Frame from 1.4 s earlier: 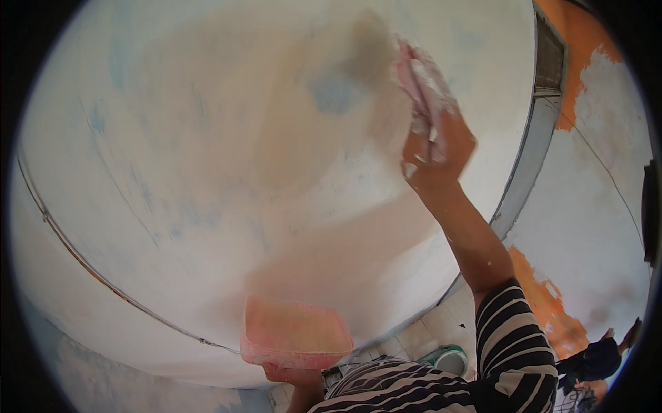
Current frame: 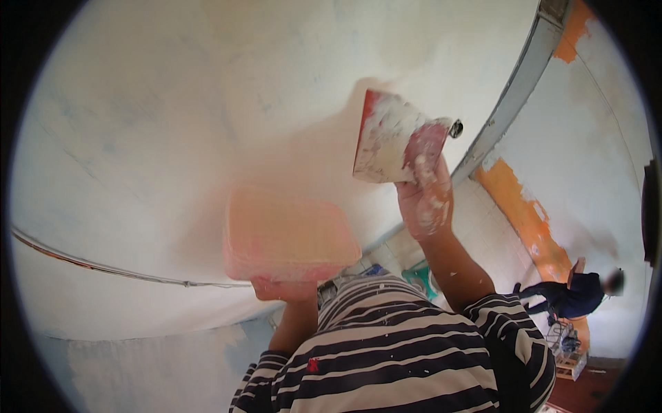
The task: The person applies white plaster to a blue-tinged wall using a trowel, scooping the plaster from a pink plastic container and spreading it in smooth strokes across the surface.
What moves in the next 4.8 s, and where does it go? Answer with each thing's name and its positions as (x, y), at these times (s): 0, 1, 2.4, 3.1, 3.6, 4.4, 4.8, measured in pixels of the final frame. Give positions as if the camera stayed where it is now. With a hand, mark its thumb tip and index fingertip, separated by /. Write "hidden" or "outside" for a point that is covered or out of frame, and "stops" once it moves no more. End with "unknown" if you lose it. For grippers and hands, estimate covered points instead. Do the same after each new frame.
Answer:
pink plastic plaster container: (289, 236) (271, 236) (328, 228) (346, 206) (360, 212) (334, 226) (324, 225)
red plastering trowel: (398, 139) (356, 298) (369, 246) (401, 199) (423, 181) (407, 161) outside
left hand: (245, 275)/(254, 238) (233, 259)/(244, 223) (312, 259)/(266, 208) (336, 237)/(298, 194) (338, 223)/(329, 194) (297, 251)/(303, 219) (278, 257)/(287, 220)
right hand: (418, 162)/(414, 134) (398, 303)/(384, 293) (387, 238)/(366, 228) (421, 180)/(404, 164) (446, 161)/(425, 149) (432, 143)/(403, 124) (481, 15)/outside

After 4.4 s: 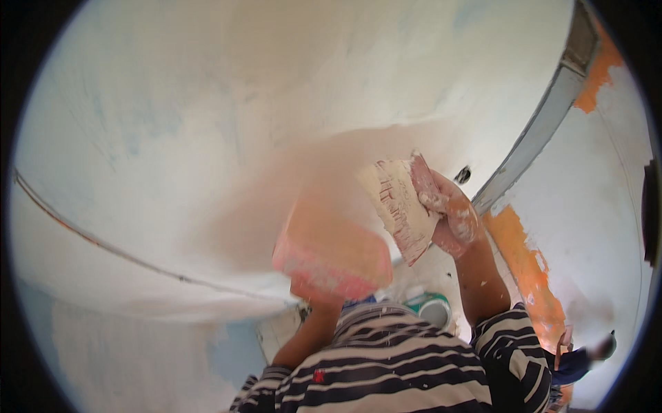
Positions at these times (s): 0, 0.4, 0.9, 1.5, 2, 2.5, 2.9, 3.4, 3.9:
pink plastic plaster container: (331, 251) (322, 248) (314, 247) (308, 252) (309, 250) (310, 241) (314, 240) (315, 246) (319, 246)
red plastering trowel: (405, 204) (498, 43) (484, 63) (371, 127) (383, 135) (476, 83) (483, 63) (445, 52) (391, 102)
left hand: (293, 267)/(304, 240) (274, 269)/(290, 237) (265, 265)/(285, 235) (262, 267)/(280, 242) (270, 270)/(282, 245) (261, 264)/(279, 235) (264, 259)/(281, 231) (267, 261)/(284, 234) (270, 260)/(291, 234)
right hand: (429, 192)/(409, 168) (495, 71)/(502, 49) (464, 99)/(461, 72) (410, 144)/(381, 120) (416, 155)/(394, 130) (456, 105)/(452, 80) (462, 102)/(457, 78) (458, 96)/(451, 74) (429, 127)/(415, 108)

